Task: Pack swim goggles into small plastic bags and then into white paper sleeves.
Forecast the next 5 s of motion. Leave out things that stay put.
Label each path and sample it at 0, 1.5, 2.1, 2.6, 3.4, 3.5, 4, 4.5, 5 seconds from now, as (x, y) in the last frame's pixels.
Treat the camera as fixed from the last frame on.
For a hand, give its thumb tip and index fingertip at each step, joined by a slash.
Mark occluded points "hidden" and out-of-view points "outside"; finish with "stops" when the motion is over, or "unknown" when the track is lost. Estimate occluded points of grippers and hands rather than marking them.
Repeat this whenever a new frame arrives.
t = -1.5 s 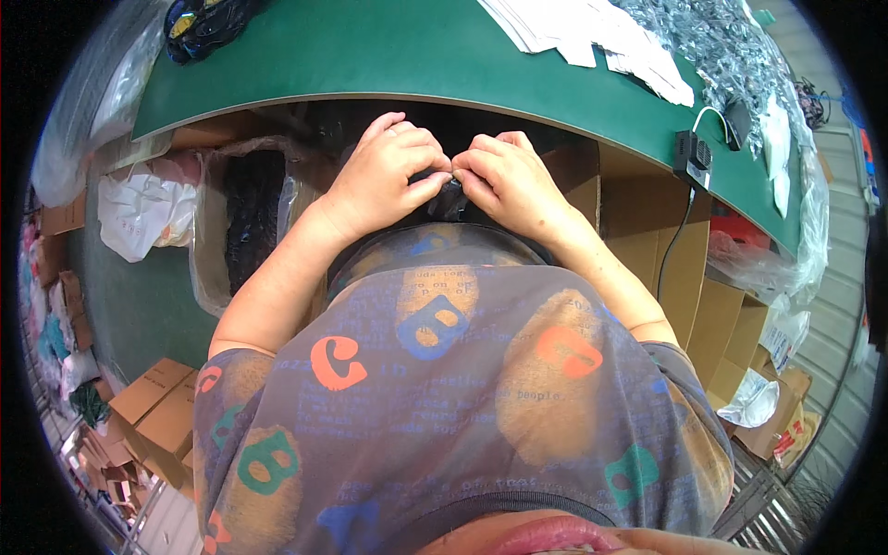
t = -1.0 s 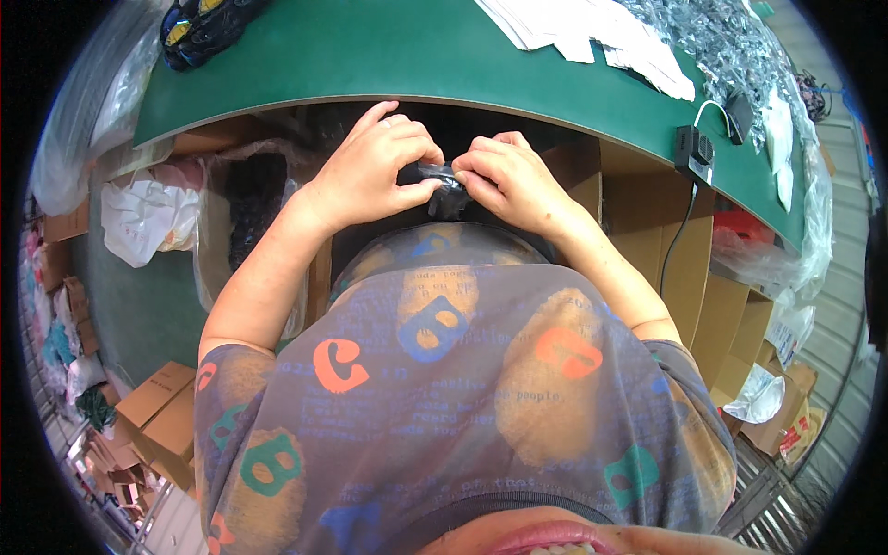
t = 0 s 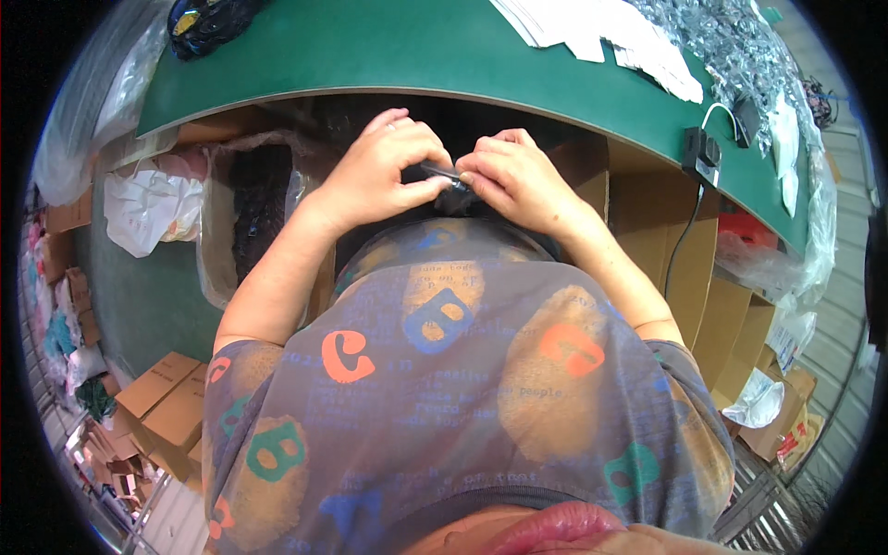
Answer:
black swim goggles with mirrored lenses: hidden hidden outside (385, 57) (315, 46) (322, 47) (318, 28) outside outside
small clear earplug packet: hidden hidden hidden hidden hidden hidden outside outside (376, 0)
left hand: (437, 183)/(439, 168) outside outside (364, 50)/(391, 60) (312, 39)/(339, 32) (319, 37)/(346, 30) (316, 14)/(342, 9) outside outside
right hand: (471, 182)/(466, 174) (659, 213)/(665, 203) (500, 49)/outside outside/(444, 4) outside outside outside outside (402, 4)/outside

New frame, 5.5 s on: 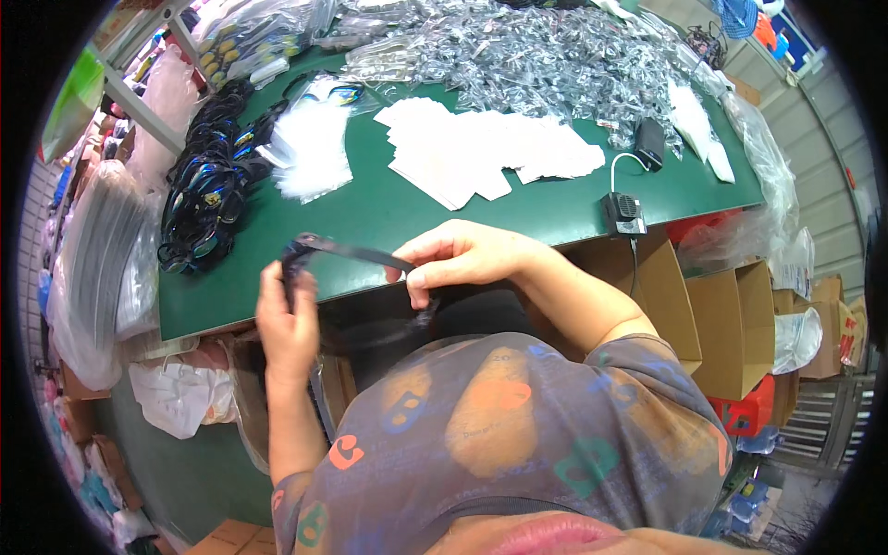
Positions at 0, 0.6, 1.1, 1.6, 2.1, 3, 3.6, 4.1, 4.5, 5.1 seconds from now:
black swim goggles with mirrored lenses: (296, 280) (376, 281) (392, 233) (383, 244) (368, 260) (388, 272) (380, 258) (376, 257) (373, 255) (338, 252)
small clear earplug packet: (353, 271) (385, 312) hidden hidden hidden hidden hidden hidden hidden hidden
small clear packet of dark nose pieces: hidden hidden (390, 256) (384, 258) (376, 276) (391, 291) (384, 274) (366, 267) (351, 262) (322, 253)
small clear accessory packet: hidden hidden hidden (393, 235) (465, 86) hidden hidden hidden hidden hidden
folded white paper slip: hidden hidden hidden hidden hidden (484, 167) (482, 166) (366, 256) (366, 256) (339, 244)
left hand: (305, 279)/(298, 270) (380, 277)/(387, 265) (371, 227)/(401, 223) (352, 233)/(403, 219) (383, 264)/(377, 238) (398, 286)/(402, 257) (386, 266)/(389, 241) (356, 254)/(384, 241) (370, 267)/(383, 247) (345, 257)/(352, 236)
right hand: (412, 281)/(392, 277) (520, 103)/(527, 94) (421, 270)/(404, 260) (425, 262)/(414, 251) (490, 110)/(480, 90) (432, 193)/(423, 173) (477, 169)/(476, 162) (416, 290)/(395, 290) (428, 244)/(416, 231) (390, 189)/(374, 170)

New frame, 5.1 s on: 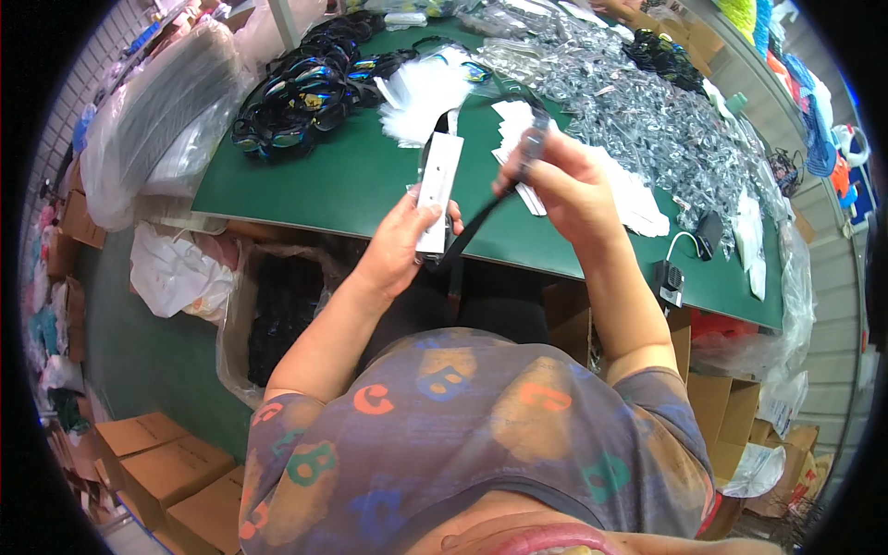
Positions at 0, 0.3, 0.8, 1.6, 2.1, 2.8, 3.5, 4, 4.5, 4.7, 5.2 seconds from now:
black swim goggles with mirrored lenses: (438, 197) (463, 186) (464, 184) (433, 247) (470, 225) (538, 204) (535, 201) (534, 203) (565, 180) (571, 173) (545, 202)
small clear packet of dark nose pieces: (415, 193) (441, 190) (443, 193) (423, 234) hidden hidden hidden hidden hidden hidden hidden
folded white paper slip: (438, 191) (462, 196) (465, 197) (431, 257) hidden hidden hidden hidden hidden hidden hidden
clear plastic zip bag: hidden hidden hidden hidden hidden (432, 109) (428, 158) (435, 173) (499, 202) (514, 209) (513, 210)
clear plastic zip bag: hidden hidden hidden hidden hidden (436, 117) (443, 148) (436, 186) stops
left hand: (437, 206)/(448, 192) (462, 202)/(476, 192) (469, 203)/(474, 203) (434, 246)/(453, 240) (410, 199)/(432, 203) (399, 100)/(405, 91) (417, 190)/(420, 181) (426, 145)/(427, 142) (504, 181)/(509, 172) (517, 192)/(521, 189) (510, 187)/(511, 182)
right hand: (524, 165)/(513, 144) (467, 125)/(472, 109) (466, 122)/(466, 96) (492, 232)/(448, 212) (482, 249)/(479, 221) (513, 214)/(519, 208) (512, 213)/(516, 207) (511, 215)/(515, 204) (527, 196)/(542, 177) (531, 194)/(547, 176) (525, 224)/(543, 191)

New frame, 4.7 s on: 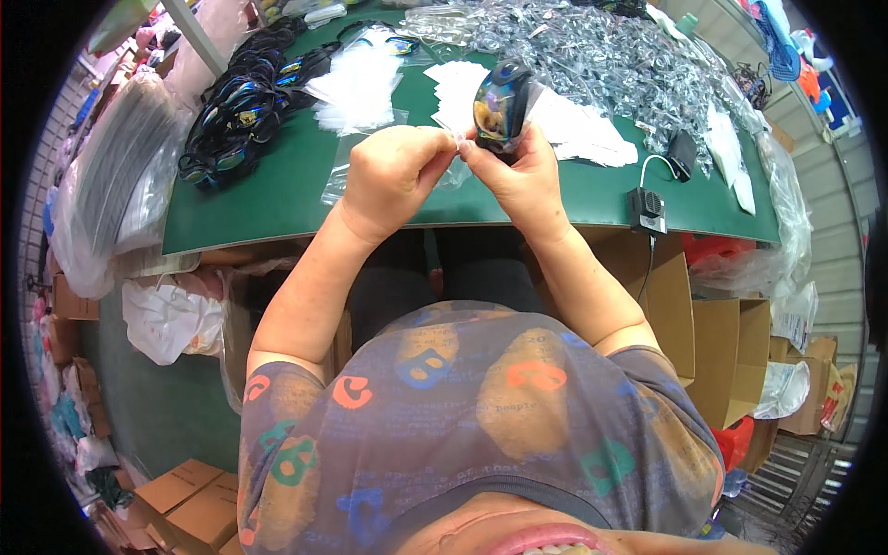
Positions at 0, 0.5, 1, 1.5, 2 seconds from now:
black swim goggles with mirrored lenses: (501, 114) (481, 151) (513, 114) (485, 160) (478, 168)
clear plastic zip bag: (450, 166) (450, 168) (445, 123) (460, 126) (440, 125)
left hand: (448, 148)/(449, 144) (443, 146)/(441, 141) (442, 123)/(442, 115) (459, 135)/(460, 126) (456, 183)/(454, 175)
right hand: (463, 147)/(476, 124) (467, 179)/(475, 140) (495, 144)/(512, 125) (488, 186)/(500, 163) (470, 179)/(460, 166)

